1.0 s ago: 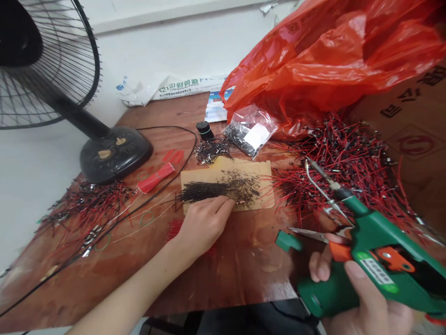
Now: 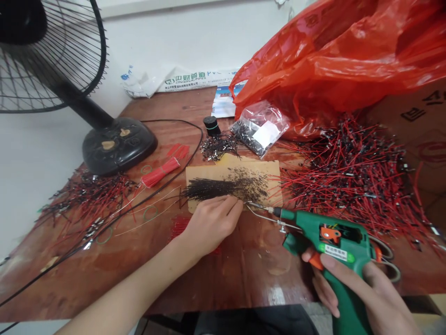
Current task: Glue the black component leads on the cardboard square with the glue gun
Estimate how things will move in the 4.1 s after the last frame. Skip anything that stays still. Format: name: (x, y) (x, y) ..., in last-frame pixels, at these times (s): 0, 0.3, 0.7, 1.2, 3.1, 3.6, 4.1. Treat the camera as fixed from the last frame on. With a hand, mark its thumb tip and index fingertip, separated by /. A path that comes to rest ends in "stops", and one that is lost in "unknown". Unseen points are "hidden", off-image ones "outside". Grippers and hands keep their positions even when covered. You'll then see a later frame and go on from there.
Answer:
green glue gun: (332, 242) (332, 241) (332, 241) (332, 241) hidden hidden (425, 282)
left hand: (239, 208)/(239, 207) (238, 208)/(240, 208) (239, 208)/(239, 209) (240, 209)/(238, 210) (228, 150)/(224, 148) (221, 147)/(220, 151) (243, 190)/(239, 186)
right hand: (326, 262)/(328, 290) (323, 258)/(327, 289) (325, 259)/(320, 274) (323, 259)/(322, 274) unknown

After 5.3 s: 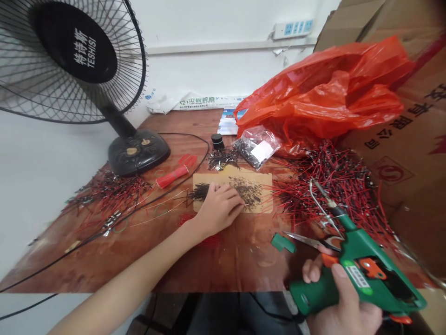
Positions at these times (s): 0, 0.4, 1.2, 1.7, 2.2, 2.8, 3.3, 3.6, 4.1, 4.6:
green glue gun: (364, 261) (363, 262) (360, 263) (361, 261) (361, 259) (363, 260) (362, 258) (363, 258) (362, 257) (334, 245)
left hand: (244, 205)/(241, 207) (244, 207)/(241, 208) (212, 222)/(214, 219) (212, 223)/(212, 225) (232, 216)/(232, 218) (237, 215)/(235, 218) (238, 209)/(238, 208) (239, 206)/(243, 200) (238, 205)/(243, 190) (238, 204)/(245, 190)
right hand: (332, 263)/(333, 256) (331, 264)/(333, 253) (330, 270)/(332, 257) (329, 268)/(336, 259) (332, 264)/(330, 252) (334, 263)/(330, 252) (334, 262)/(335, 252) (334, 259)/(332, 248) (334, 260)/(331, 249) (319, 249)/(307, 238)

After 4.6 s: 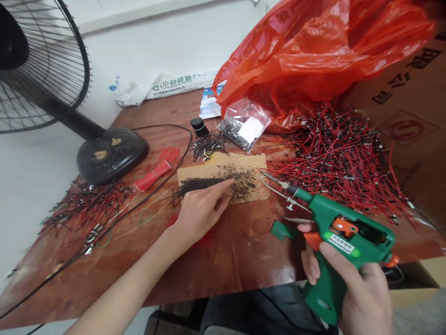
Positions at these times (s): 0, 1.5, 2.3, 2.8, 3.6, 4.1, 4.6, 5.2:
green glue gun: (341, 233) (316, 229) stops
left hand: (227, 197)/(233, 181) (230, 200)/(234, 196) (229, 202)/(234, 197) stops
right hand: (325, 239)/(309, 227) (311, 249)/(298, 250) (312, 247)/(301, 253) (314, 250)/(302, 253) (311, 249)/(303, 256) stops

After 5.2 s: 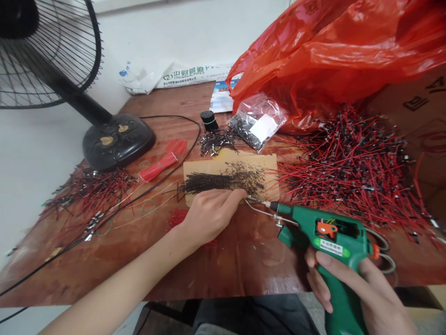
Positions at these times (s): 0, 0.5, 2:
green glue gun: (328, 236) (330, 238) (338, 238)
right hand: (323, 255)/(311, 263) (324, 257)/(311, 258) (324, 253)/(306, 242)

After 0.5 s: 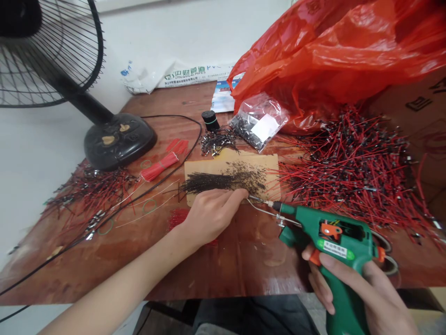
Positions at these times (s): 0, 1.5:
right hand: (326, 257)/(312, 259) (326, 254)/(307, 242)

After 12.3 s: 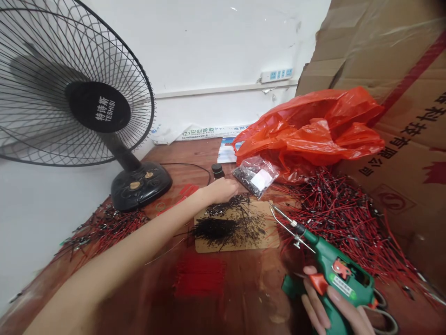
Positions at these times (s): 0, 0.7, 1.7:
pile of small black components with leads: (230, 203) (232, 206) (236, 211)
left hand: (237, 192)/(236, 193) (232, 198)/(231, 198) (243, 212)/(245, 196)

